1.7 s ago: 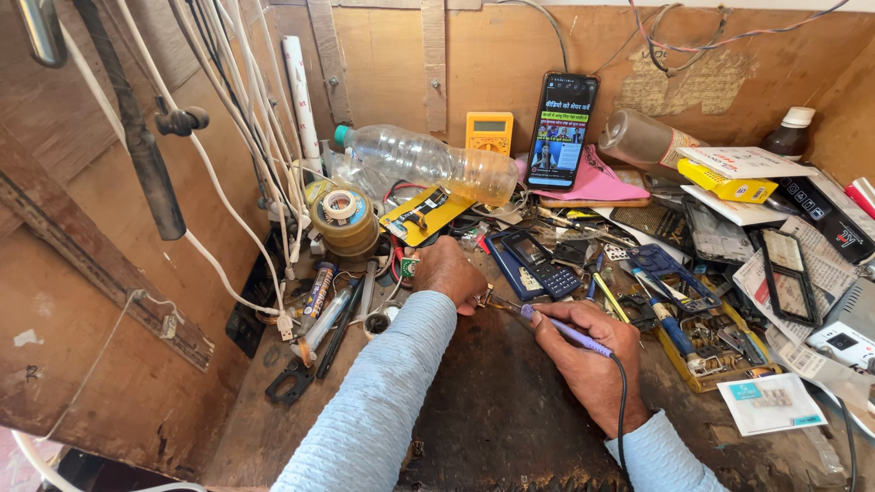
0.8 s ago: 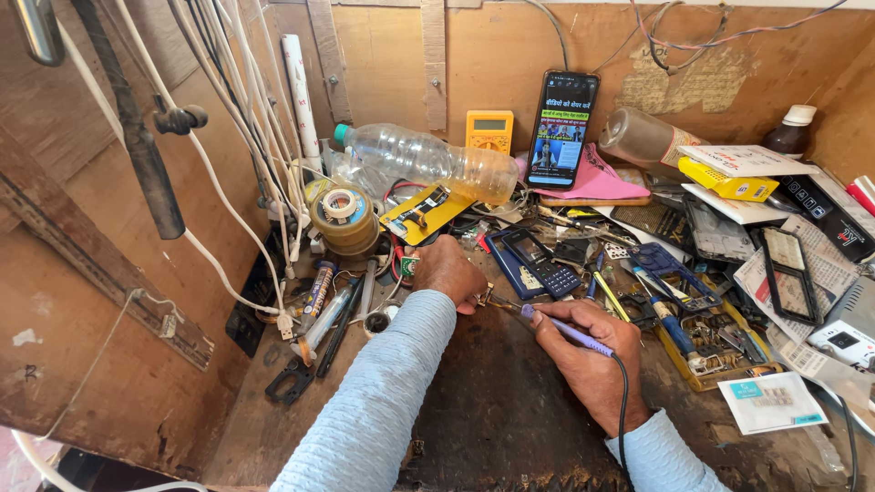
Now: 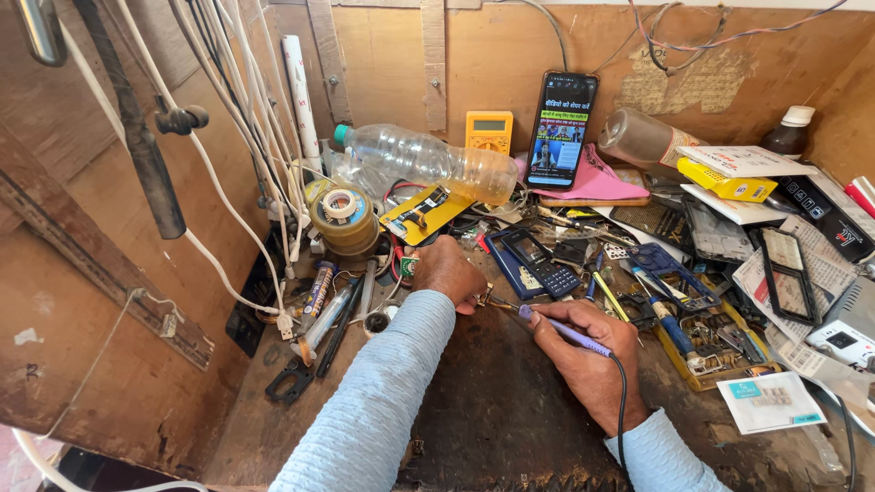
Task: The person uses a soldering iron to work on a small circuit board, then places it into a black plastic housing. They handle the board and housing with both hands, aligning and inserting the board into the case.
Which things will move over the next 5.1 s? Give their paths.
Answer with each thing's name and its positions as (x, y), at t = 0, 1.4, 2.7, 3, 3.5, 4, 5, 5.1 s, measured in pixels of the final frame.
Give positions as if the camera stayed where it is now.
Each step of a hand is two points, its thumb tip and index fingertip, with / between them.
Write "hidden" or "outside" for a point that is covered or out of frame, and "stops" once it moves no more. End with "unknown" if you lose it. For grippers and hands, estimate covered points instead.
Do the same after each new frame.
purple-handled soldering iron: (562, 329) (563, 329) (584, 324) (585, 326) (623, 340) outside outside outside
left hand: (481, 285)/(468, 284) (480, 284)/(465, 282) (505, 269)/(482, 280) (472, 256)/(469, 255) (508, 271)/(503, 263) (651, 299)/(617, 261) (564, 270)/(561, 256) (558, 267)/(554, 251)
right hand: (533, 321)/(533, 310) (534, 322)/(533, 310) (560, 313)/(561, 300) (562, 314)/(564, 301) (597, 324)/(602, 314) outside outside outside

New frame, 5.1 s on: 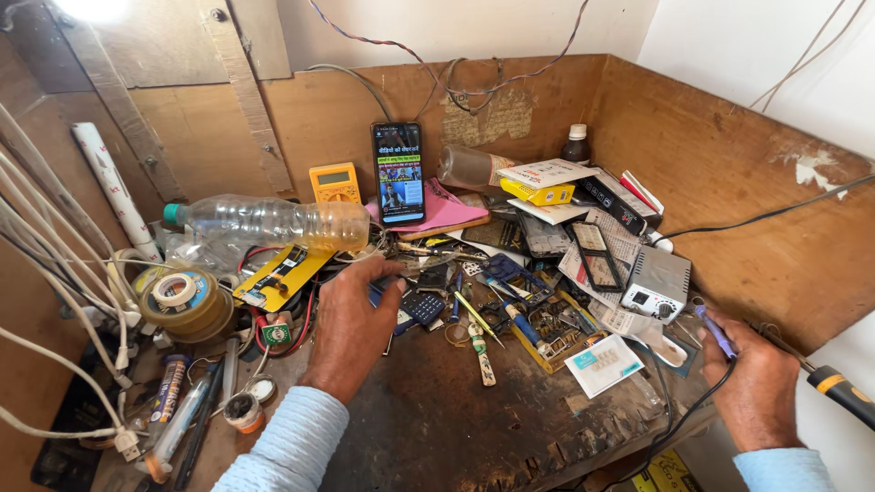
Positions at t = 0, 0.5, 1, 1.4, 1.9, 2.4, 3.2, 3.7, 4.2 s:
purple-handled soldering iron: (714, 331) (697, 316) stops
small phone circuit board with screen: (343, 334) (343, 334) (343, 334) (343, 322) (343, 327) (342, 350) (347, 352) (339, 364) (336, 361)
left hand: (399, 285)/(395, 272) (346, 278)/(350, 249) (326, 324)/(347, 299) (326, 332)/(349, 311) (328, 330)/(348, 321) (334, 342)/(341, 311) (348, 347)/(343, 314) (345, 366)/(336, 315) (348, 367)/(336, 322)
right hand: (706, 332)/(712, 311) (762, 340)/(764, 331) (464, 359)/(462, 335) (385, 330)/(385, 314) (384, 333)/(386, 321) (391, 345)/(391, 332) (390, 348)/(389, 332) (375, 366)/(365, 328) (375, 363)/(370, 326)

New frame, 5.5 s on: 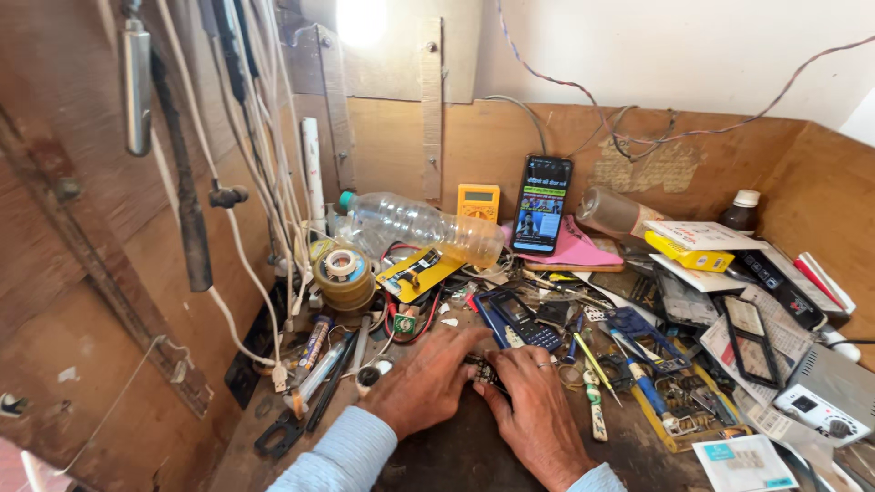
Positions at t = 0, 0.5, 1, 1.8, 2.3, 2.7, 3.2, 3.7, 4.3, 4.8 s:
small phone circuit board with screen: (484, 370) (474, 364) (466, 359) (467, 361) (485, 368) (495, 374) (480, 367) (486, 365) (489, 364) (469, 369)
dark blue-black plastic phone housing: (645, 342) (645, 342) (645, 342) (645, 342) (645, 342) (645, 342) (645, 342) (645, 342) (645, 332) (585, 300)
left hand: (470, 371)/(487, 328) (537, 330)/(535, 306) (565, 348)/(541, 312) (554, 352)/(533, 304) (485, 286)/(487, 281) (513, 303)/(508, 296) (611, 317)/(606, 317) (649, 331)/(624, 329) (632, 322)/(613, 323) (573, 301)/(561, 295)
right hand: (481, 387)/(488, 356) (487, 386)/(489, 358) (493, 392)/(498, 368) (492, 394)/(503, 376) (483, 384)/(496, 357) (485, 385)/(495, 356) (486, 391)/(496, 361) (485, 385)/(498, 352) (490, 381)/(501, 350) (489, 391)/(497, 358)

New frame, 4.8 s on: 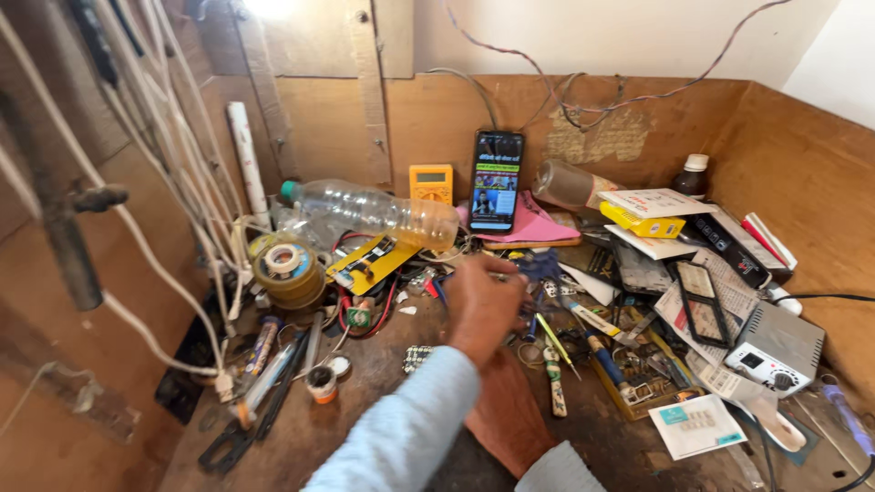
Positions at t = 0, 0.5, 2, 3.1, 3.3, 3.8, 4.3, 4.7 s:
small phone circuit board with screen: (422, 359) (395, 378) (404, 348) stops
dark blue-black plastic phone housing: (539, 277) (402, 299) (434, 360) (461, 394) (454, 402) (432, 409) (421, 414) (411, 425)
left hand: (523, 280)/(512, 275) (385, 292)/(375, 280) (411, 357)/(399, 340) (419, 338)/(409, 324) (415, 340)/(416, 336) (394, 347)/(394, 346) (386, 350)/(384, 353) (392, 352)/(389, 353)
right hand: (445, 380)/(451, 345) (409, 388)/(407, 350) (459, 318)/(444, 347) (453, 360)/(453, 375) (444, 369)/(445, 386) (441, 353)/(449, 349) (421, 378)/(430, 373) (413, 389)/(422, 383)

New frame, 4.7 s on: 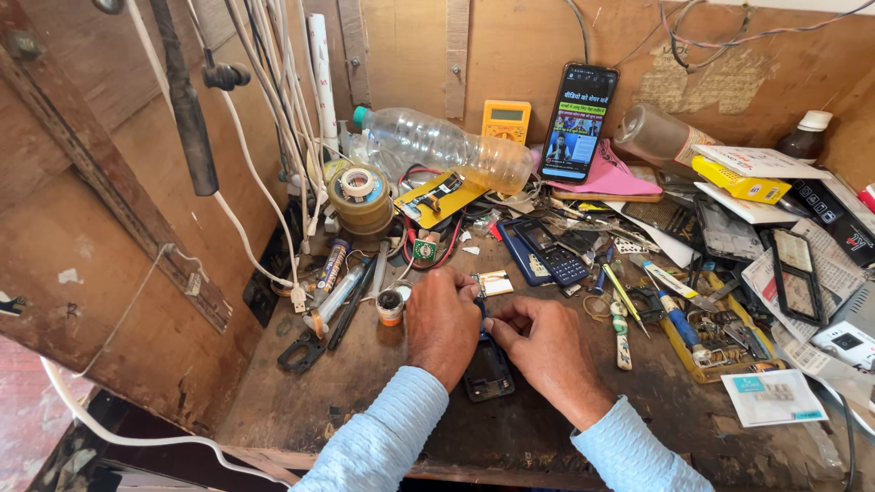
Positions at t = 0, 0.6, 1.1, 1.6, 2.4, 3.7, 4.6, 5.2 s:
left hand: (473, 286)/(468, 288) (474, 286)/(471, 289) (472, 287)/(468, 287) (476, 289)/(470, 293) (477, 291)/(470, 295) (475, 292)/(468, 299) (477, 303)/(471, 303) (485, 309)/(480, 310)
right hand: (490, 325)/(498, 320) (501, 285)/(503, 286) (488, 282)/(491, 295) (505, 277)/(509, 287) (491, 296)/(500, 300) (514, 293)/(516, 300) (511, 303)/(511, 304) (505, 301)/(509, 303)

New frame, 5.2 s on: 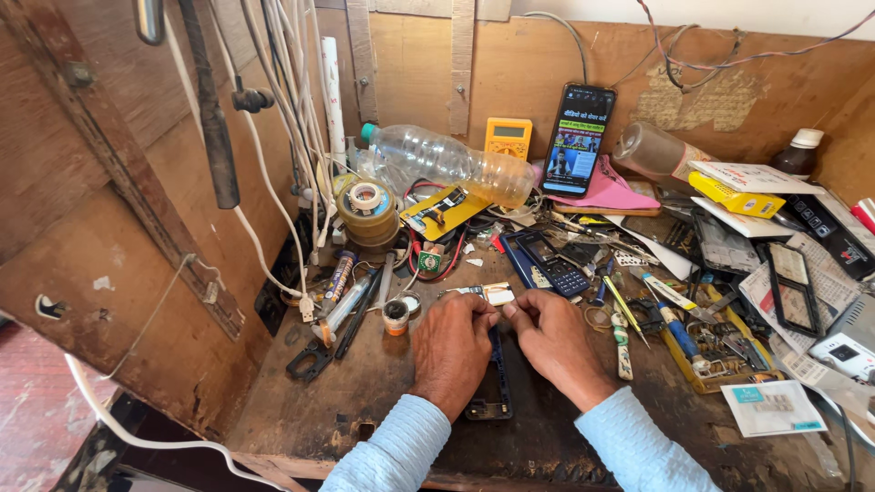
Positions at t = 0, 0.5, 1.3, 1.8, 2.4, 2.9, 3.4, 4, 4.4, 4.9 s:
purple-handled soldering iron: hidden hidden hidden outside outside (781, 384) (595, 338) (581, 340) stops
dark blue-black plastic phone housing: (491, 374) hidden hidden (459, 383) (472, 377) (479, 370) stops
left hand: (491, 316)/(486, 318) (489, 312)/(481, 314) (479, 302)/(465, 304) (482, 315)/(471, 318) (480, 301)/(471, 310) stops
right hand: (509, 309)/(514, 311) (494, 363)/(501, 354) (594, 330)/(594, 322) outside outside (796, 361)/(794, 337) (577, 338)/(574, 323) (559, 342)/(559, 335) stops

